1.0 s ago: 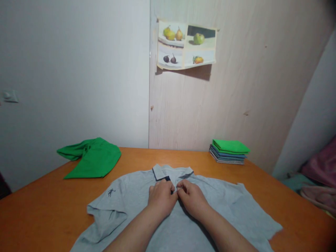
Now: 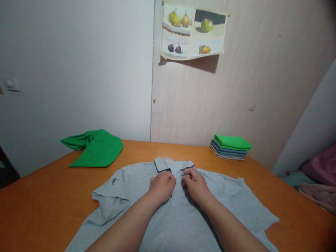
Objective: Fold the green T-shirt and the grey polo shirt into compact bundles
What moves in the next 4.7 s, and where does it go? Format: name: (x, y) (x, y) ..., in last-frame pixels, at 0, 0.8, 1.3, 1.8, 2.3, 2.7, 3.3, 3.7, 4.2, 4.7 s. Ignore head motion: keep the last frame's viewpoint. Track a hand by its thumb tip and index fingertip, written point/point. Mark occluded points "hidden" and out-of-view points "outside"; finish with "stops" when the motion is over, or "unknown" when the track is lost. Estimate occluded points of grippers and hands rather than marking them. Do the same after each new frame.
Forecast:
left hand: (173, 180)/(174, 184) (171, 181)/(173, 183) (172, 183)/(174, 186) (169, 180)/(172, 177) (169, 185)/(171, 186) (171, 185)/(173, 185) (173, 183)/(176, 183) (174, 184)/(177, 184) (174, 184)/(177, 185) (173, 185)/(174, 184)
right hand: (185, 178)/(182, 175) (179, 181)/(180, 186) (177, 185)/(178, 190) (179, 185)/(180, 186) (179, 185)/(179, 186) (179, 184)/(179, 185) (179, 182)/(179, 183) (178, 182)/(179, 184) (178, 184)/(179, 187) (178, 188)/(178, 188)

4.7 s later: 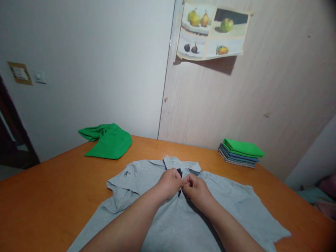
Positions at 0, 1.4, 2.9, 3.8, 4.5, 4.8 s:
left hand: (179, 183)/(181, 183) (180, 182)/(178, 174) (173, 180)/(177, 178) (175, 177)/(178, 171) (174, 169)/(177, 170) (175, 171)/(179, 171)
right hand: (184, 187)/(184, 187) (182, 184)/(184, 186) (194, 174)/(195, 171) (191, 174)/(190, 172) (188, 177)/(187, 177) (186, 175)/(183, 173)

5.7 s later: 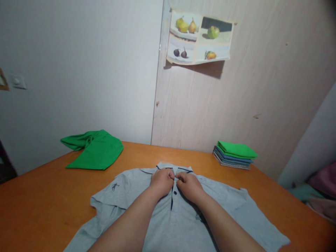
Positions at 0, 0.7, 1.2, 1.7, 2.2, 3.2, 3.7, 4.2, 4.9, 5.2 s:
grey polo shirt: (175, 217) (175, 222) (174, 223) (174, 222) (174, 222) (174, 224) stops
left hand: (169, 181)/(174, 180) (170, 182)/(173, 182) (173, 177)/(174, 179) (173, 177)/(175, 179) (172, 178)/(175, 179) (172, 181)/(175, 179) (174, 177)/(174, 180) (173, 179)/(172, 173) (175, 178)/(173, 172) (175, 176)/(171, 170)
right hand: (180, 182)/(175, 179) (179, 181)/(179, 180) (180, 178)/(181, 177) (179, 177)/(181, 177) (179, 178)/(179, 180) stops

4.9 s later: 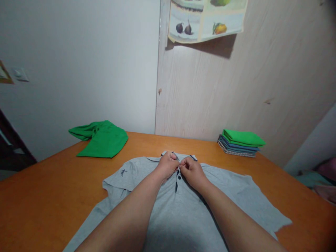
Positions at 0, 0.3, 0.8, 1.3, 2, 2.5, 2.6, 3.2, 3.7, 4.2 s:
left hand: (179, 165)/(177, 159) (179, 163)/(175, 158) (178, 163)/(174, 157) (179, 164)/(174, 157) (178, 165)/(176, 159) (178, 165)/(176, 160) (178, 166)/(176, 159) (179, 165)/(176, 158) (179, 166)/(180, 160) (167, 154)/(169, 151)
right hand: (182, 167)/(182, 167) (181, 166)/(182, 167) (179, 165)/(182, 165) (182, 162)/(184, 162) (183, 165)/(184, 159) (182, 165)/(184, 160) (181, 164)/(184, 161) (180, 161)/(183, 165) (183, 162)/(183, 164) (199, 154)/(197, 157)

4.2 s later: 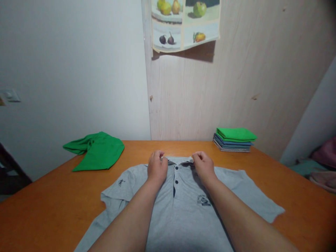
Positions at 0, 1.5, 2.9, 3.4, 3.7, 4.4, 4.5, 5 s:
grey polo shirt: (177, 209) (178, 205) (179, 202) (180, 205) stops
left hand: (164, 159)/(165, 156) (156, 161)/(156, 157) (185, 177)/(184, 168) (185, 176)/(182, 166) stops
right hand: (194, 155)/(193, 159) (200, 160)/(199, 161) (220, 153)/(220, 150) (246, 157)/(245, 154) (251, 174)/(252, 174) (273, 186)/(275, 190) (275, 185)/(276, 189) (223, 180)/(226, 173)

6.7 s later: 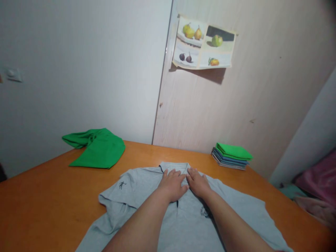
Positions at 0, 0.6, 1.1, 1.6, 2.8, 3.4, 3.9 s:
grey polo shirt: (178, 215) (178, 212) (177, 211) stops
left hand: (188, 187)/(186, 176) (165, 166)/(166, 161) (163, 168)/(164, 164) (151, 159)/(154, 157) (134, 168)/(135, 168) (141, 174)/(139, 173) (136, 167)/(140, 165)
right hand: (187, 175)/(188, 170) (178, 181)/(178, 173) (175, 181)/(173, 170) (170, 185)/(169, 175) unknown

